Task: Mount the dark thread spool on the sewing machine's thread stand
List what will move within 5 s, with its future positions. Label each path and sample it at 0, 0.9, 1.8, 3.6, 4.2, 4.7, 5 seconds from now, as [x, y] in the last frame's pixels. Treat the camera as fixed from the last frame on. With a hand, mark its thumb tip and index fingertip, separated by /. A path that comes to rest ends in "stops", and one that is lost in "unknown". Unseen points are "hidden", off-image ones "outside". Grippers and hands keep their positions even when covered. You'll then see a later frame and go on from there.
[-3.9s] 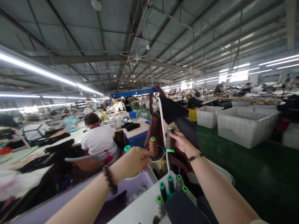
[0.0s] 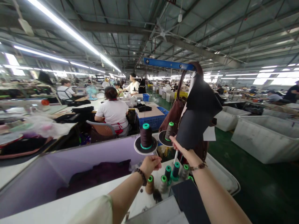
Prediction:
small pink thread snips on a strap: hidden hidden hidden hidden hidden outside [174, 186]
left hand: [162, 158]/[161, 161] [160, 162]/[157, 166] unknown
right hand: [165, 143]/[169, 147] [158, 150]/[161, 153] [175, 183]/[175, 184] unknown

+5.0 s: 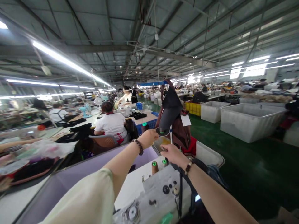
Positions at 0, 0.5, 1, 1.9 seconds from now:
small pink thread snips on a strap: [164, 149] [163, 148] [168, 148] [167, 142]
right hand: [162, 153]/[159, 151] [159, 153]/[158, 148] [159, 143]/[157, 146] [160, 135]/[161, 136]

